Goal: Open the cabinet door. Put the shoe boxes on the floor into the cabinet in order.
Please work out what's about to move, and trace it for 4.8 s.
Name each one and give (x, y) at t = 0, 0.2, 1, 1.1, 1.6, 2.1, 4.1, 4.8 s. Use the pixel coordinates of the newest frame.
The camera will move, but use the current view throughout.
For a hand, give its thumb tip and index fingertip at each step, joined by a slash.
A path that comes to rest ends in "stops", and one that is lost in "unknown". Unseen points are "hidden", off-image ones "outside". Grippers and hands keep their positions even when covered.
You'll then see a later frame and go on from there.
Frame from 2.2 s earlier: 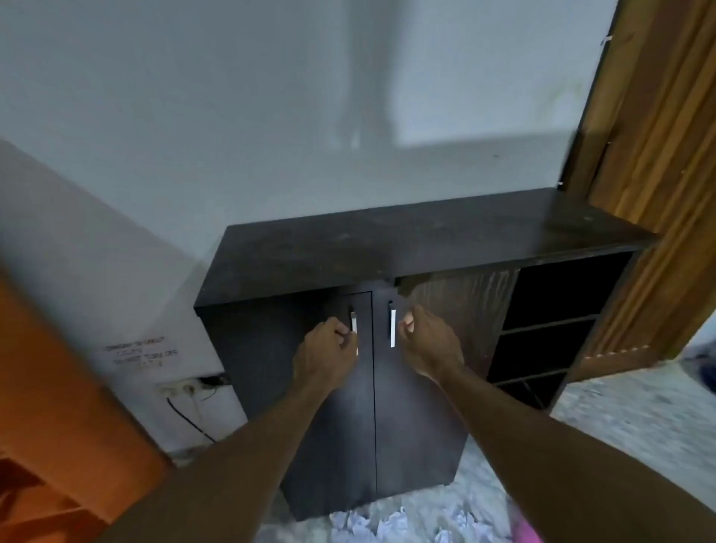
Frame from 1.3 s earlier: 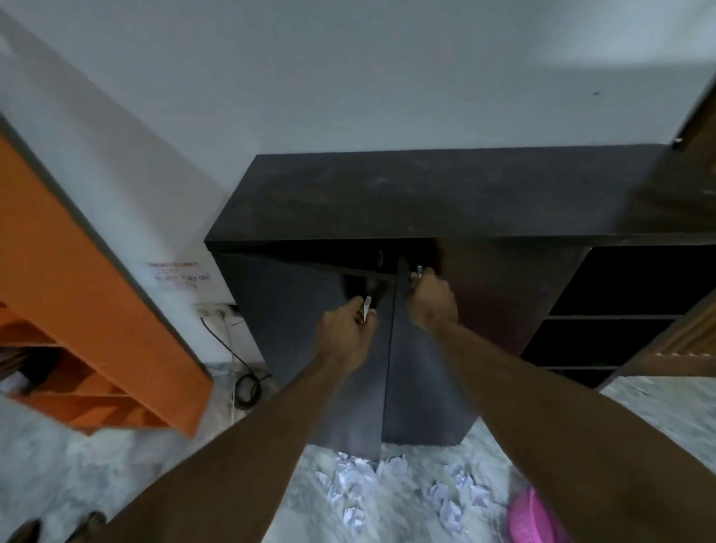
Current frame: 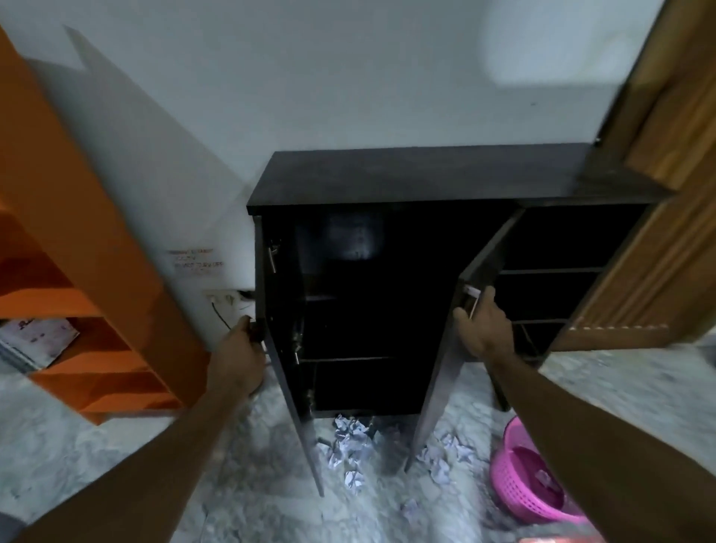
dark cabinet door: (282, 358) (283, 365) (266, 339) stops
dark cabinet door: (461, 336) (484, 354) (508, 356) stops
black Onitsuka Tiger shoe box: hidden hidden hidden hidden outside outside (398, 481) (368, 417)
left hand: (250, 337)/(261, 331) (244, 338)/(251, 339) (355, 321)/(361, 303) (390, 341)/(397, 323) (511, 425)/(524, 416) outside (389, 438)/(392, 437) (337, 406)/(340, 411)
right hand: (458, 311)/(475, 301) (482, 327)/(519, 314) (526, 364)/(537, 343) (524, 378)/(536, 359) (616, 525)/(630, 521) outside (432, 522)/(460, 501) (402, 421)/(402, 423)

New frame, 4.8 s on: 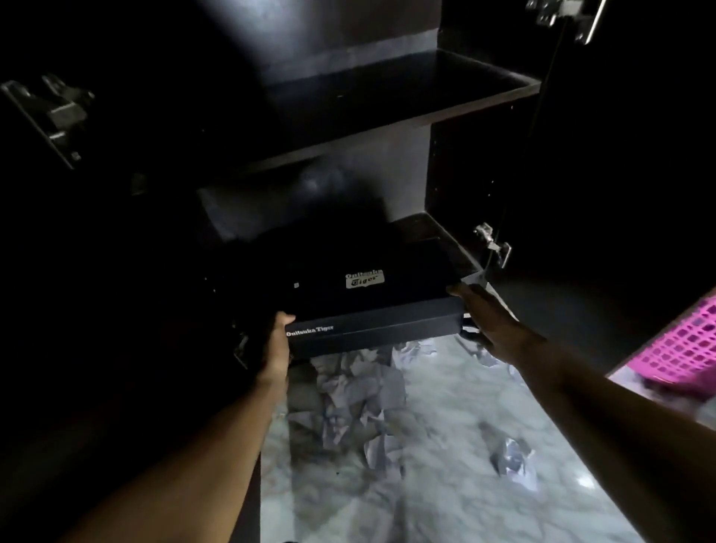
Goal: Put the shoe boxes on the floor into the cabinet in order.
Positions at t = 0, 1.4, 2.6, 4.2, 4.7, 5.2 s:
black Onitsuka Tiger shoe box: (371, 297) (322, 304) stops
tan shoe box with diamond logo: hidden hidden outside hidden (293, 260) (313, 269)
left hand: (291, 321)/(302, 327) (375, 322)/(379, 325) outside unknown
right hand: (446, 289)/(447, 294) (420, 290)/(421, 291) outside unknown

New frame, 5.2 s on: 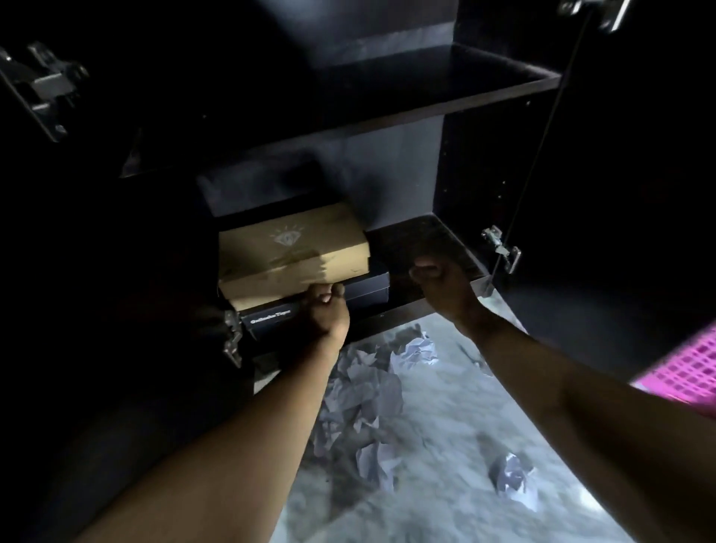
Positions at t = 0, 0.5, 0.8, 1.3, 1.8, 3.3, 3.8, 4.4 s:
black Foamies shoe box: outside outside outside outside outside (306, 204) (298, 207) (298, 222)
left hand: (340, 286)/(344, 287) (601, 424)/(607, 436) outside outside outside (227, 209)/(191, 224) (251, 206)/(241, 197) (475, 251)/(476, 238)
right hand: (416, 276)/(418, 268) (667, 491)/(656, 470) outside unknown

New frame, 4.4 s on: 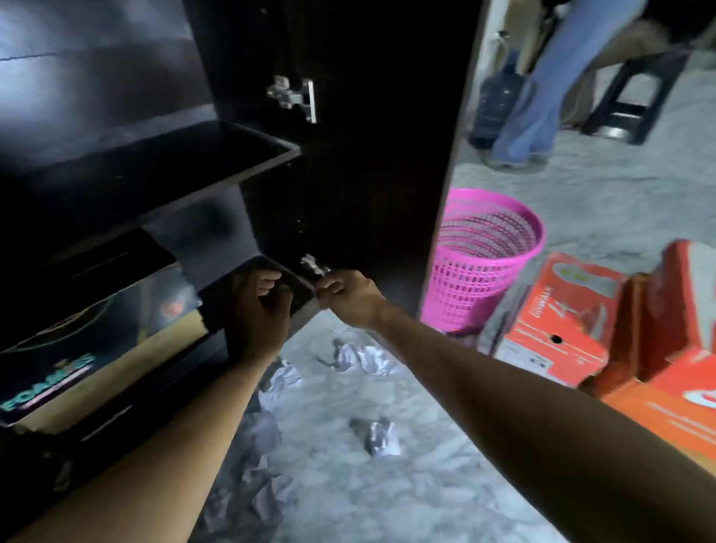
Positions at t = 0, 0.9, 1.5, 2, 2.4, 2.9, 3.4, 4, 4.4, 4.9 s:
red GoWalk shoe box: (568, 313) (576, 309) (552, 357) (515, 431) (421, 448) (327, 329) (282, 299) (259, 285) (261, 301) (261, 301)
left hand: (282, 291)/(280, 282) (555, 326)/(527, 310) (535, 349)/(509, 351) (474, 407)/(465, 406) (392, 368)/(394, 370) (277, 290)/(283, 304) (296, 337)/(295, 315) (278, 332)/(270, 299) (324, 339)/(320, 319) (493, 375)/(493, 367)
right hand: (321, 295)/(314, 297) (592, 345)/(601, 350) (577, 394)/(580, 412) (591, 388)/(579, 396) (446, 357)/(442, 341) (376, 354)/(370, 352) (313, 299)/(314, 309) (290, 307)/(291, 295) (335, 336)/(332, 331) (539, 374)/(535, 369)

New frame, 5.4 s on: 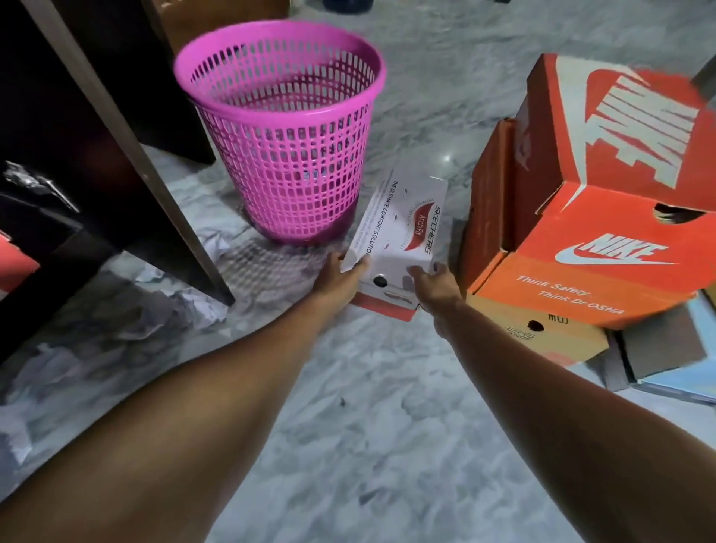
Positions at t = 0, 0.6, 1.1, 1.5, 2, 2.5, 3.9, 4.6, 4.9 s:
white Skechers ArchFit shoe box: (397, 241) (356, 280) (298, 373) (80, 431) outside outside outside stops
red Nike shoe box: (621, 151) (621, 151) (621, 151) (621, 151) (621, 151) (621, 151) (621, 151) outside (698, 139)
left hand: (368, 255)/(359, 254) (284, 323)/(284, 316) (190, 282)/(219, 248) outside outside outside (311, 199)/(313, 189) (606, 132)/(548, 150) (471, 186)/(472, 177)
right hand: (410, 269)/(417, 268) (385, 270)/(394, 286) (334, 312)/(369, 257) (9, 365)/(144, 247) outside/(44, 277) outside (394, 179)/(382, 187) (708, 200)/outside outside

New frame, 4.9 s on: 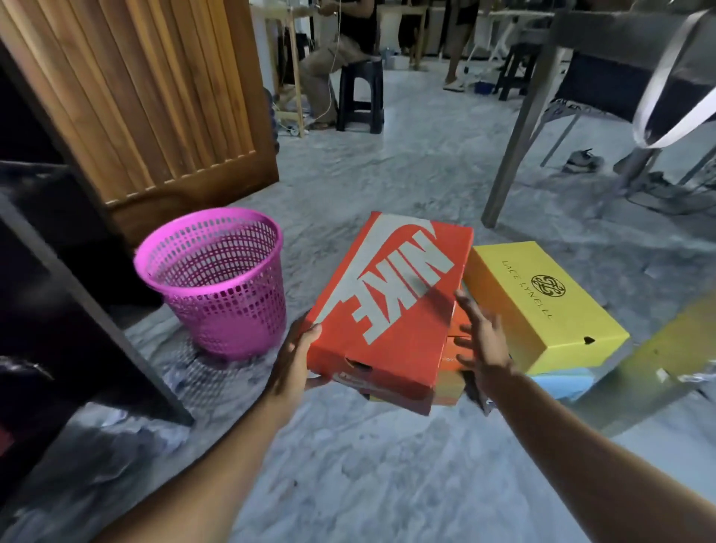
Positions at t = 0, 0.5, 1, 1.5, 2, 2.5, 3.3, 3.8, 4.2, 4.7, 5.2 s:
red Nike shoe box: (392, 300) (329, 385) (116, 474) outside hidden hidden hidden hidden hidden hidden hidden
orange Dr Osha shoe box: (454, 341) (454, 341) (454, 341) (454, 341) (454, 341) (454, 341) (454, 341) (454, 341) (454, 341) (429, 294) (393, 334)
left hand: (319, 326)/(322, 318) (140, 368)/(176, 339) outside unknown
right hand: (454, 292)/(459, 308) (371, 289)/(352, 286) (29, 311)/(65, 289) outside outside outside outside (103, 344)/(103, 321) (416, 322)/(417, 311) (443, 330)/(461, 335) (442, 303)/(454, 309)

